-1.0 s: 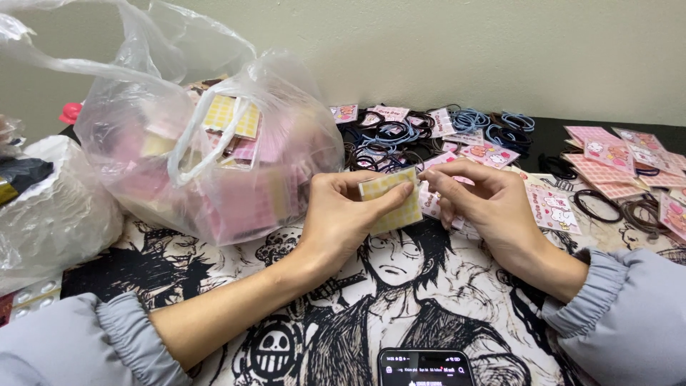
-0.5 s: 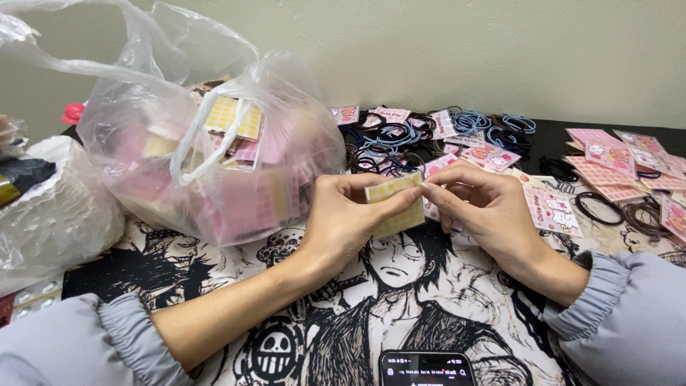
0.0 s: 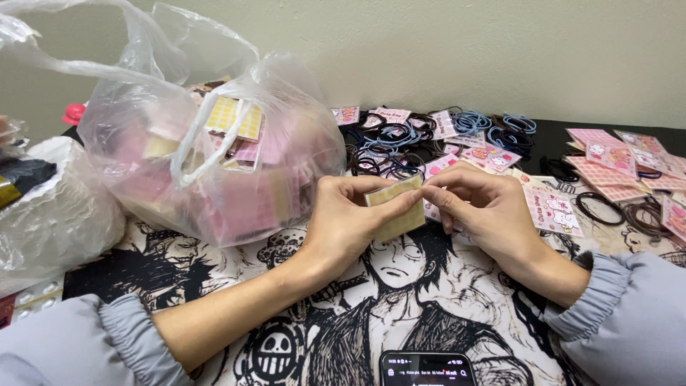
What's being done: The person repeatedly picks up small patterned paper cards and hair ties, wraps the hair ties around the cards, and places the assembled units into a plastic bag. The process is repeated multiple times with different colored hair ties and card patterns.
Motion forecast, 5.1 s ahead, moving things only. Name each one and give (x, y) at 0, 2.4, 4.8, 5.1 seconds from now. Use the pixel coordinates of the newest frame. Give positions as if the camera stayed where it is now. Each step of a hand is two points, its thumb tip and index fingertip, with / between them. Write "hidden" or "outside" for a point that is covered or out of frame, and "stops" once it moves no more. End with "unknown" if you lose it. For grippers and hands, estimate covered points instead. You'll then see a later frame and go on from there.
yellow checkered card packet: (397, 208) (404, 193) stops
left hand: (421, 193)/(412, 179) (393, 166)/(402, 178) stops
right hand: (428, 190)/(420, 186) outside/(358, 357) outside/(343, 372) outside/(323, 368)

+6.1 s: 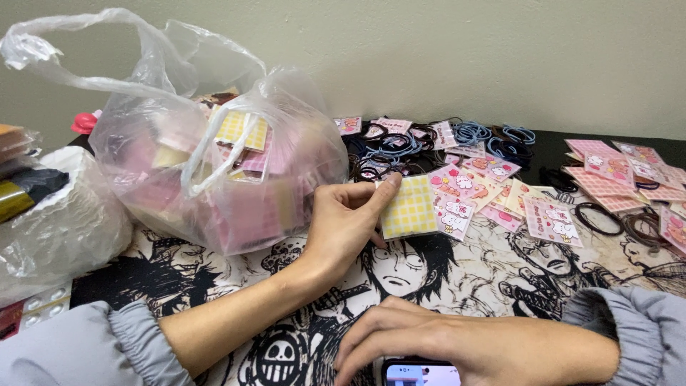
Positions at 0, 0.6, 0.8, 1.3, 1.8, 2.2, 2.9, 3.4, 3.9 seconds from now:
yellow checkered card packet: (407, 207) (409, 207) (408, 204) (410, 211) (417, 214) (422, 215) (418, 213) (388, 147) (241, 90)
left hand: (398, 178)/(408, 195) (400, 179)/(409, 194) (399, 178)/(406, 206) (404, 183)/(410, 203) (400, 181)/(412, 192) (402, 182)/(411, 202) (391, 171)/(406, 204) (379, 184)/(414, 224) (385, 177)/(421, 223)
right hand: outside outside/(341, 379) (401, 262)/(387, 260) (443, 193)/(426, 202) (447, 185)/(433, 198) (450, 184)/(436, 197) (451, 184)/(434, 197) (443, 154)/(419, 141) (284, 92)/(267, 77)

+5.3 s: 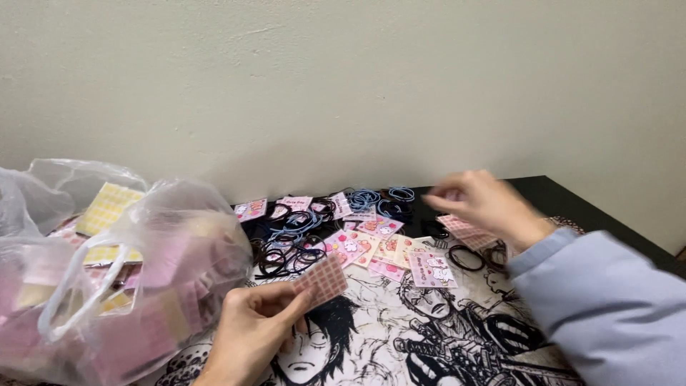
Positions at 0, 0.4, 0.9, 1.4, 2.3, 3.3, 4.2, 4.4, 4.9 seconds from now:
pink checkered card packet: (320, 281) (311, 277) (306, 279) (298, 275) (296, 281) (302, 282) (303, 279) (303, 279) (307, 284)
dark brown hair tie: (466, 258) (461, 250) (409, 273) (328, 309) (296, 363) outside outside stops
left hand: (314, 291)/(320, 300) (306, 285)/(308, 308) (300, 291)/(306, 285) (292, 287)/(303, 287) (292, 285)/(304, 292) (296, 288)/(303, 296) (292, 294)/(300, 298) (292, 294)/(300, 297) (300, 292)/(302, 306)
right hand: (425, 202)/(427, 203) (453, 248)/(449, 238) (401, 200)/(401, 201) (307, 307)/(305, 317) (293, 355)/(284, 340) outside outside outside outside

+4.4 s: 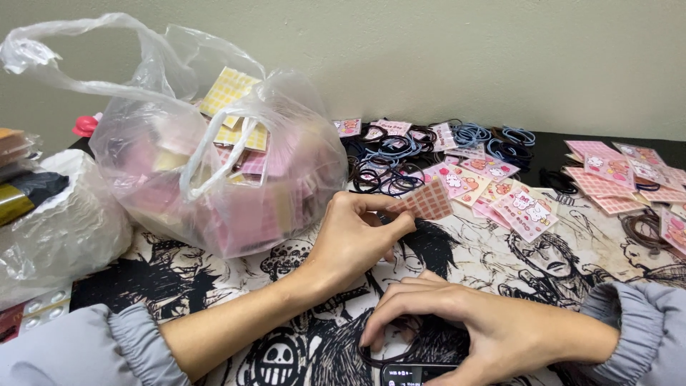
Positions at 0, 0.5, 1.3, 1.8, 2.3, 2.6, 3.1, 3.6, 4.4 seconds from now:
pink checkered card packet: (426, 202) (430, 208) (424, 209) (422, 215) stops
dark brown hair tie: (390, 343) (390, 344) (393, 343) (391, 343) (388, 343) (387, 345) hidden hidden (370, 364)
left hand: (412, 214)/(415, 221) (421, 214)/(418, 230) (417, 218)/(422, 230) (418, 221)/(424, 217) stops
right hand: outside/(368, 349) (406, 383)/(370, 348) (401, 359)/(369, 345) (405, 377)/(369, 347) outside/(366, 352) outside/(365, 357) outside/(355, 379) (408, 377)/(346, 362) outside/(355, 365)

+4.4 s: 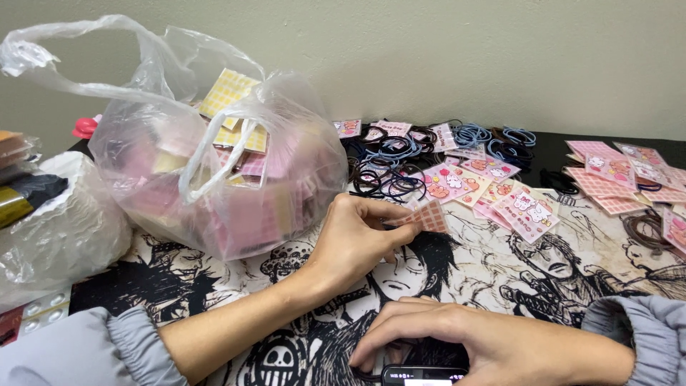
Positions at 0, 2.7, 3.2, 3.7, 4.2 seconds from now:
pink checkered card packet: (422, 218) (428, 213) (426, 213) (426, 210) (422, 195)
left hand: (417, 227)/(423, 221) (423, 222)/(425, 219) (421, 221)/(423, 227) (419, 218)/(425, 223) (414, 207)/(420, 228)

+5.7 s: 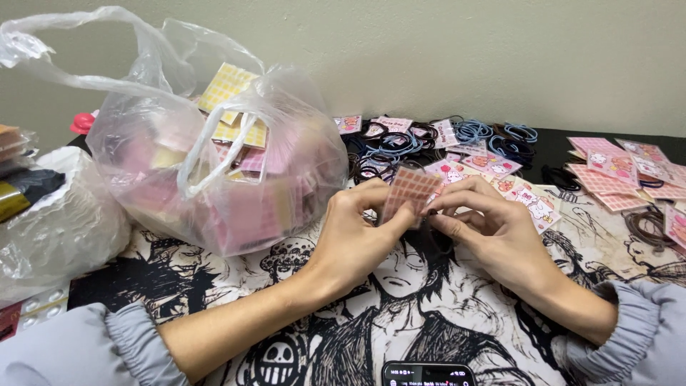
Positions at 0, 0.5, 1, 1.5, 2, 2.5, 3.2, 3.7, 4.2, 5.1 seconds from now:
pink checkered card packet: (411, 194) (399, 196) (400, 197) (402, 194) (396, 194) (393, 198) (399, 200) (398, 202) (394, 201) (392, 195)
dark brown hair tie: (433, 229) (416, 206) (420, 208) (417, 214) (394, 313) (390, 355) stops
left hand: (411, 205)/(424, 205) (406, 198)/(417, 185) (402, 203)/(411, 184) (413, 207)/(415, 181) (396, 199)/(401, 172) (403, 206)/(401, 173) (395, 207)/(405, 176) (401, 207)/(404, 177) (404, 208)/(401, 174) (403, 199)/(410, 179)
right hand: (437, 223)/(427, 209) (413, 202)/(412, 184) (416, 199)/(414, 186) (416, 204)/(415, 190) (384, 324)/(367, 318) outside/(348, 371) outside/(352, 366) outside/(352, 368) outside/(354, 369) outside/(354, 378)

